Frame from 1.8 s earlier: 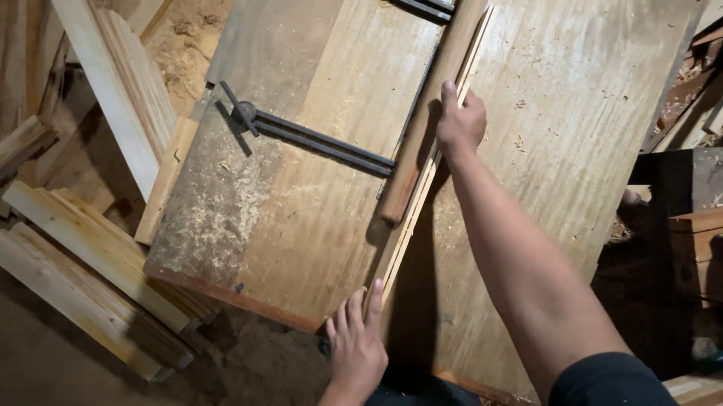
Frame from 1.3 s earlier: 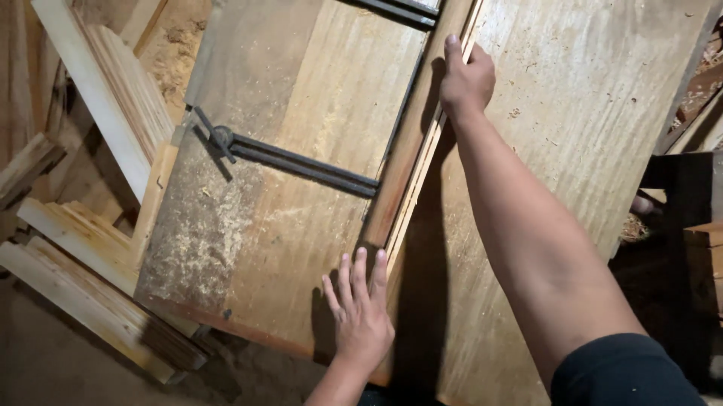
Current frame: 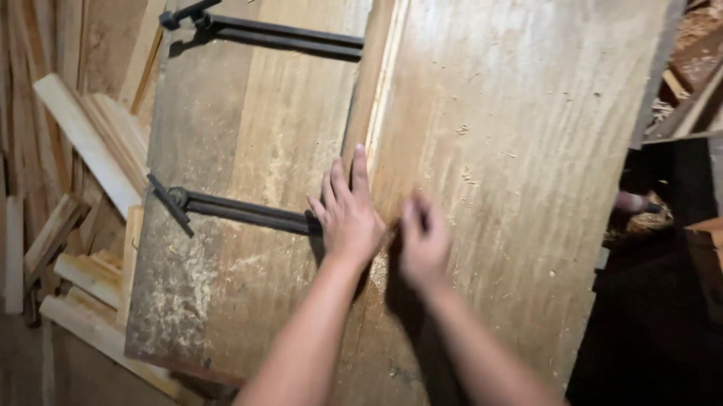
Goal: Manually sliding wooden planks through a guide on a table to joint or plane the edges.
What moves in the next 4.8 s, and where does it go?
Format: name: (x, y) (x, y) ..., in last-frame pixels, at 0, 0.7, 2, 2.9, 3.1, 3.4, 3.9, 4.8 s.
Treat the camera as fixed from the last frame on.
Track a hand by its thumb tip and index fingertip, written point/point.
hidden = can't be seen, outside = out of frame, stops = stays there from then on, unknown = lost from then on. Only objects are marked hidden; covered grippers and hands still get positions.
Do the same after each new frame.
pale knotty wooden plank: (374, 130) (400, 30) outside (530, 185) (543, 235) (544, 288) (526, 402) outside
left hand: (368, 206)/(358, 143) (398, 116)/(380, 36) (295, 263)/(282, 244) (362, 341)/(358, 323) outside/(387, 382) outside outside outside
right hand: (408, 204)/(411, 192) (360, 189)/(377, 180) outside (530, 324)/(512, 313) (537, 374)/(499, 356) outside outside outside

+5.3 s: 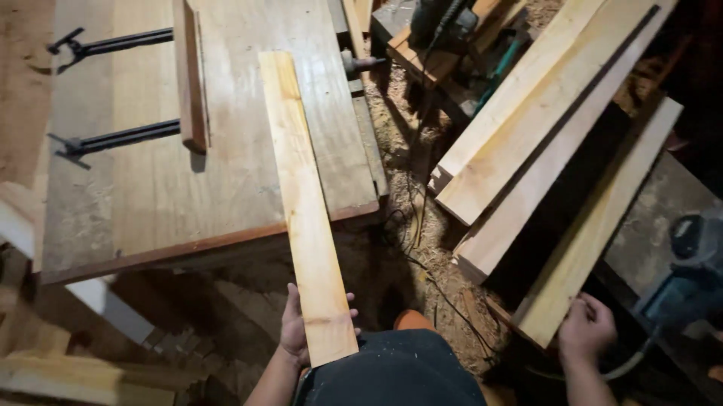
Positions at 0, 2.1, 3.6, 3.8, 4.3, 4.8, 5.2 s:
pale knotty wooden plank: (303, 197) (303, 173) (315, 169) (315, 170) (320, 174) (316, 171) (309, 164)
yellowish wooden plank: (601, 220) (705, 182) (636, 194) (634, 190) (644, 191) (640, 187) (637, 196)
left hand: (286, 283)/(345, 289) (305, 283)/(319, 276) (322, 263)/(341, 260) (322, 262)/(342, 259) (325, 265)/(343, 263) (323, 265)/(340, 260) (332, 260)/(344, 263)
right hand: (578, 298)/(583, 295) (711, 300)/(630, 261) (594, 301)/(564, 282) (598, 302)/(574, 290) (580, 301)/(567, 295) (575, 307)/(580, 297) (586, 299)/(567, 291)

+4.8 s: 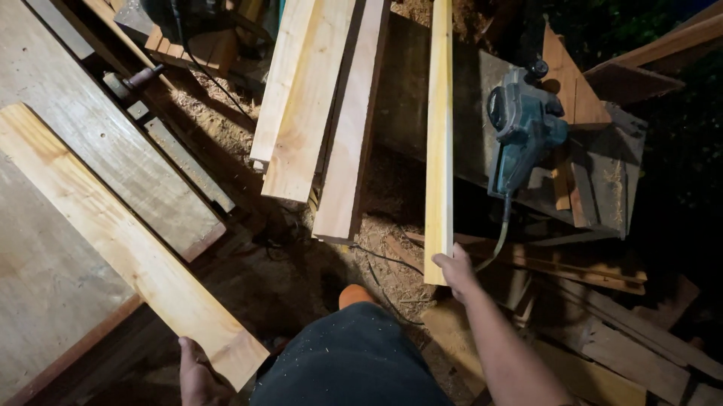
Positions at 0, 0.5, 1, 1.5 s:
yellowish wooden plank: (439, 138) (439, 146) (432, 166) (437, 171)
left hand: (182, 339)/(206, 322) (197, 327)/(219, 321) (212, 323)/(225, 337) (211, 328)/(217, 334)
right hand: (435, 255)/(437, 245) (437, 245)/(424, 244) (420, 263)/(419, 265) (421, 259)/(422, 263)

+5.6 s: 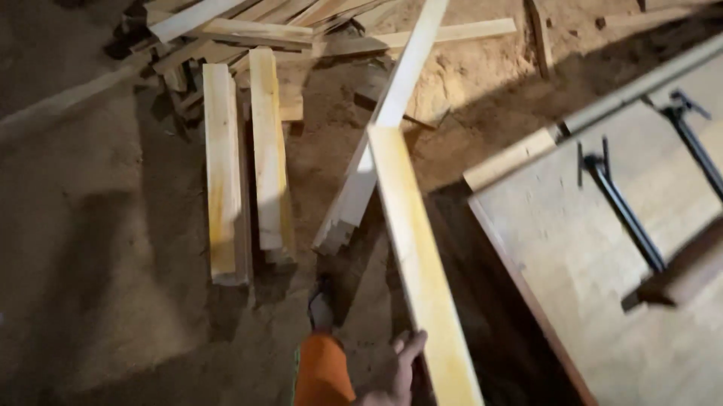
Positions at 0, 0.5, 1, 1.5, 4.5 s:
yellowish wooden plank: (427, 282) (545, 332) (608, 336) outside (429, 383)
left hand: (413, 337)/(414, 333) outside outside/(518, 399) outside outside/(341, 405)

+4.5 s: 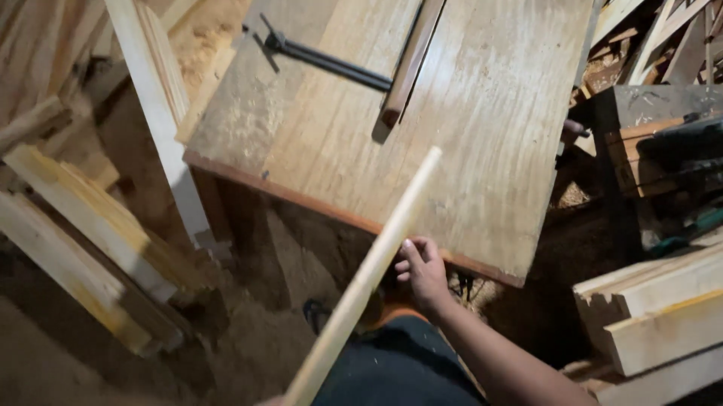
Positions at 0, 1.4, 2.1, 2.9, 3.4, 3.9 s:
yellowish wooden plank: (350, 304) (335, 306) (364, 221) (386, 173) (393, 155) (400, 128)
left hand: (290, 390)/(299, 383) (279, 399)/(269, 348) (329, 350)/(319, 325) (351, 302)/(334, 273) (348, 279)/(345, 234) (352, 243)/(351, 205)
right hand: (409, 243)/(412, 242) (413, 228)/(417, 227) (394, 137)/(385, 146) (405, 100)/(400, 125) (410, 98)/(407, 120) (416, 79)/(412, 96)

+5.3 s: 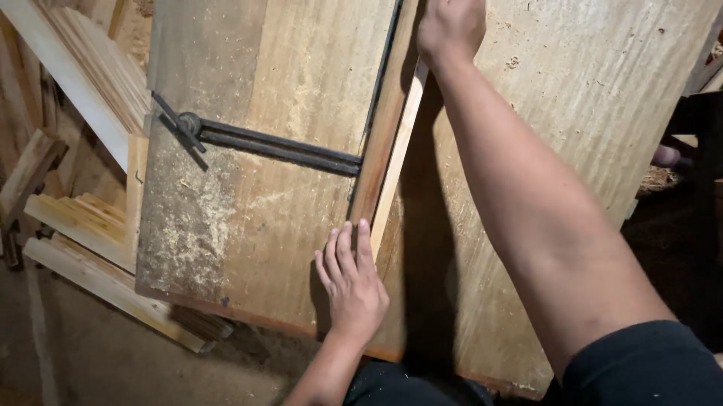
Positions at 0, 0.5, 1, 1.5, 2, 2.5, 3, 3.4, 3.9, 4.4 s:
yellowish wooden plank: (411, 107) (416, 74) (414, 58) (412, 46) outside outside outside outside outside (630, 17)
left hand: (369, 270)/(358, 221) (381, 224)/(370, 169) (380, 186)/(376, 129) (395, 132)/(387, 63) (422, 88)/(409, 2) (432, 8)/outside (336, 85)/(321, 61) (312, 146)/(306, 121) (314, 140)/(306, 113) (418, 224)/(417, 204)

